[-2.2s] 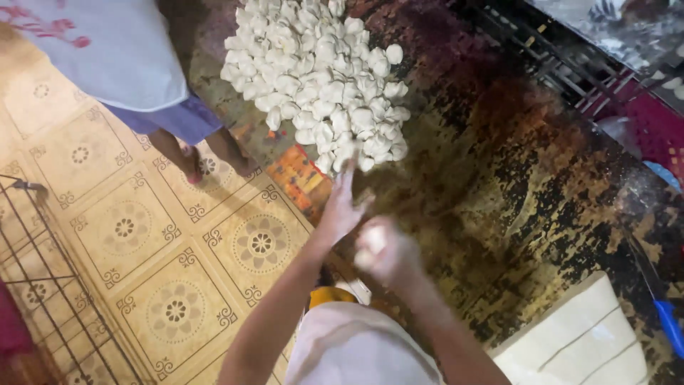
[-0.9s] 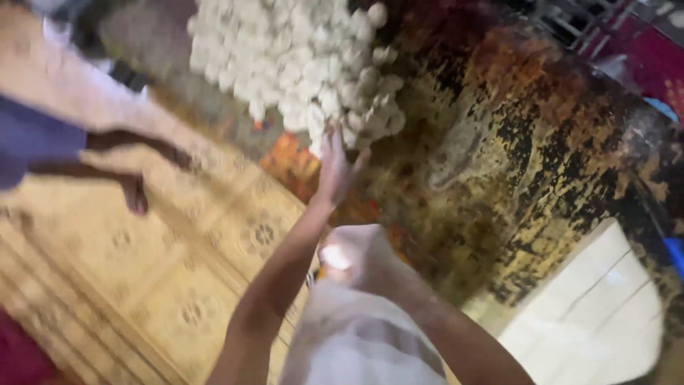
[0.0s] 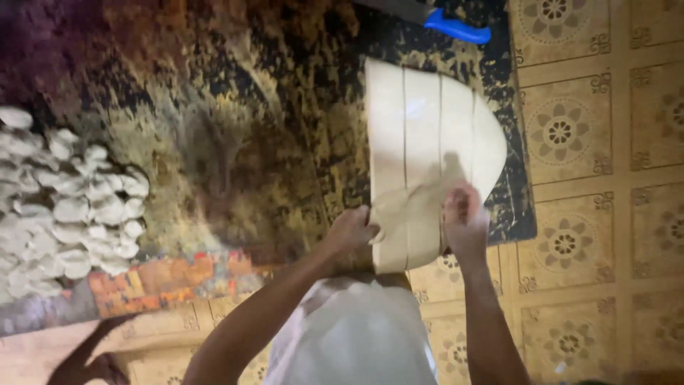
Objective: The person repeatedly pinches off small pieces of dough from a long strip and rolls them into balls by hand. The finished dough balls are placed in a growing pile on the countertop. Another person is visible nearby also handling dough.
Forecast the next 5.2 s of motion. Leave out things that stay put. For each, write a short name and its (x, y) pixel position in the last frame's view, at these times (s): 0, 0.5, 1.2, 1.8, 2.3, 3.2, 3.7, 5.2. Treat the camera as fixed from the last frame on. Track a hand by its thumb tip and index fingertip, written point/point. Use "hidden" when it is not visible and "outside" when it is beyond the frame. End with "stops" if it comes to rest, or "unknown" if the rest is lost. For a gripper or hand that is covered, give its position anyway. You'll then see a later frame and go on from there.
long dough strip: (387, 150) (388, 155) (316, 213) (297, 228) (287, 223) (310, 212) (307, 216) (295, 227)
left hand: (379, 233)/(367, 228) (383, 102)/(386, 84) (275, 252)/(256, 223) (259, 294)/(234, 276) (161, 234)/(133, 221) (204, 289)/(213, 295) (202, 270)/(210, 278) (169, 264)/(169, 268)
right hand: (441, 208)/(448, 191) (360, 248)/(389, 216) (348, 249)/(364, 238) (292, 240)/(280, 213) (189, 232)/(176, 207) (228, 306)/(227, 284) (227, 299)/(233, 286) (207, 325)/(216, 314)

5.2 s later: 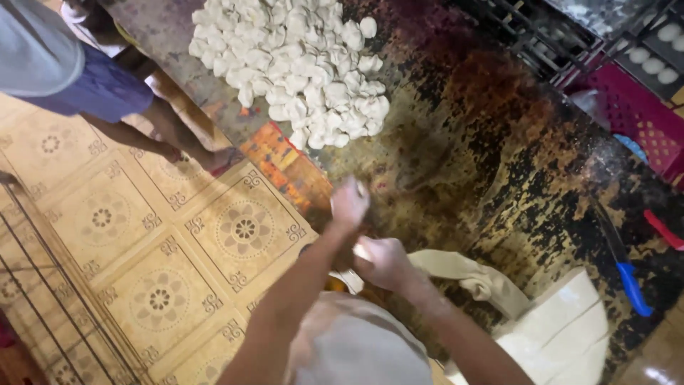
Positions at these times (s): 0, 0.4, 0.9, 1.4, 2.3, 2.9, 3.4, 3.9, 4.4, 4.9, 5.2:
long dough strip: (457, 267) (466, 275) (471, 278) (474, 287) (476, 286) (472, 295) (481, 296) (482, 297) (449, 277) (455, 280) (457, 281)
small dough ball: (361, 189) (387, 113) (387, 113) (387, 113) (387, 113) (387, 113) (387, 113) (387, 113) hidden hidden hidden
small dough ball: hidden hidden (385, 238) (375, 208) (356, 153) stops
left hand: (368, 191)/(361, 191) (383, 254)/(389, 242) (394, 237)/(386, 244) (377, 221)/(370, 190) (408, 241)/(399, 246) (397, 264)/(400, 247) (426, 266)/(423, 257) (420, 234)/(407, 232) (385, 251)/(392, 246) (413, 248)/(409, 250) (415, 236)/(403, 239)
right hand: (363, 252)/(369, 252) (374, 263)/(385, 246) (383, 255)/(392, 250) (382, 236)/(390, 223) (398, 258)/(403, 256) (389, 271)/(394, 250) (411, 275)/(422, 268) (413, 265)/(417, 266) (382, 268)/(390, 245) (396, 269)/(412, 249) (406, 260)/(409, 259)

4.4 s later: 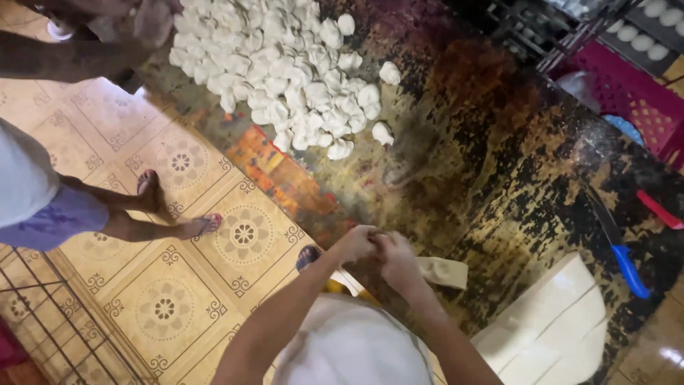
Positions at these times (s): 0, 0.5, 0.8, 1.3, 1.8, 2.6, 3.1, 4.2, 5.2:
long dough strip: (440, 272) (447, 275) (449, 275) (433, 264) (429, 265) (383, 235) (377, 251) (372, 246) hidden
left hand: (376, 249)/(382, 244) (402, 245)/(399, 247) (405, 232)/(394, 236) (390, 249)/(396, 234) (396, 252)/(386, 244) (392, 232)/(381, 239) (375, 227)/(369, 233) (372, 243)/(364, 253) (373, 261)/(376, 249)
right hand: (373, 266)/(380, 243) (388, 267)/(403, 246) (397, 257)/(401, 256) (381, 260)/(389, 229) (384, 267)/(397, 242) (375, 255)/(388, 224) (375, 260)/(381, 260) (368, 263)/(373, 258) (365, 269)/(365, 245)

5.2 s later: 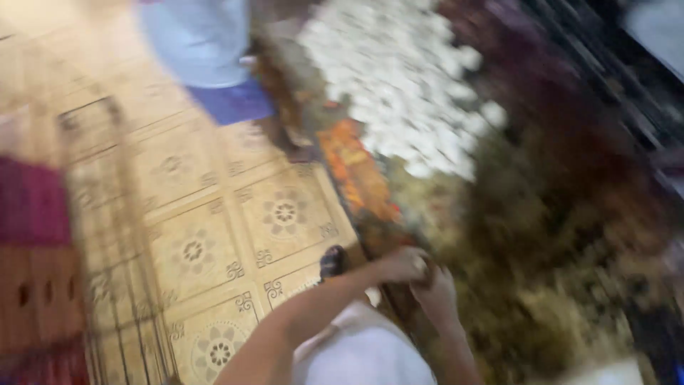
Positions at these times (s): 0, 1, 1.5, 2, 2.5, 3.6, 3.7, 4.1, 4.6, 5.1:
long dough strip: hidden (408, 269) (427, 294) (399, 260) hidden hidden hidden hidden hidden hidden
long dough strip: outside outside outside outside outside outside outside (472, 333) (466, 321) (488, 315)
left hand: (424, 279)/(430, 270) (460, 187)/(451, 167) (430, 297)/(433, 289) (416, 242)/(405, 243) (404, 278)/(419, 267) outside outside (447, 303)/(466, 281) (421, 298)/(436, 277) (446, 262)/(459, 234)
right hand: (417, 283)/(424, 261) (432, 269)/(448, 256) (420, 313)/(432, 289) (396, 262)/(405, 268) (421, 276)/(417, 291) outside outside outside (518, 382)/(529, 365) (449, 261)/(466, 249)

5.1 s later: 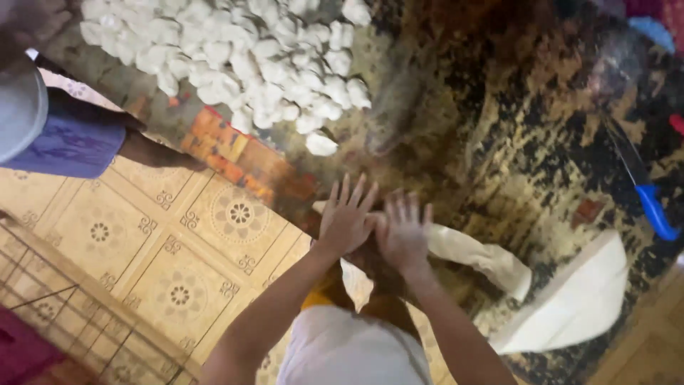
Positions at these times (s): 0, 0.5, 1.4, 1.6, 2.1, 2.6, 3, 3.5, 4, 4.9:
long dough strip: (444, 243) (438, 240) (457, 254) (451, 260) (469, 264) (467, 266) (474, 266) (480, 262) (483, 278) (488, 276)
left hand: (377, 220)/(375, 184) (326, 248)/(328, 225) (341, 236)/(340, 241) (322, 222)/(309, 220) (365, 255)/(361, 252) (333, 216)/(320, 215) (369, 273)/(368, 257) (378, 246)/(374, 250) (354, 252)/(332, 218) (390, 238)/(383, 245)
right hand: (378, 220)/(390, 196) (359, 261)/(362, 232) (339, 273)/(349, 265) (328, 295)/(330, 275) (357, 277)/(365, 250) (346, 282)/(351, 269) (374, 276)/(369, 256) (369, 255)/(380, 254) (370, 254)/(374, 232) (384, 270)/(394, 264)

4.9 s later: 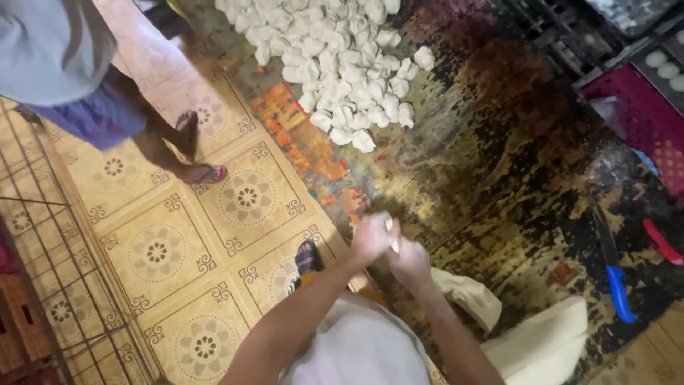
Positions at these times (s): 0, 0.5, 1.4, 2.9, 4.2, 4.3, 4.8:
long dough strip: (466, 293) (436, 281) (436, 284) (421, 255) (433, 245) (399, 237) (382, 232)
left hand: (399, 222)/(390, 228) (380, 247)/(380, 230) (385, 220)/(376, 229) (385, 223)/(375, 226) (396, 235)/(396, 223) (395, 230)/(395, 223) (384, 217)/(375, 220)
right hand: (386, 245)/(393, 247) (365, 245)/(372, 222) (379, 245)/(385, 245) (375, 236)/(381, 236) (391, 241)/(395, 235) (384, 243)/(396, 232) (370, 235)/(378, 235)

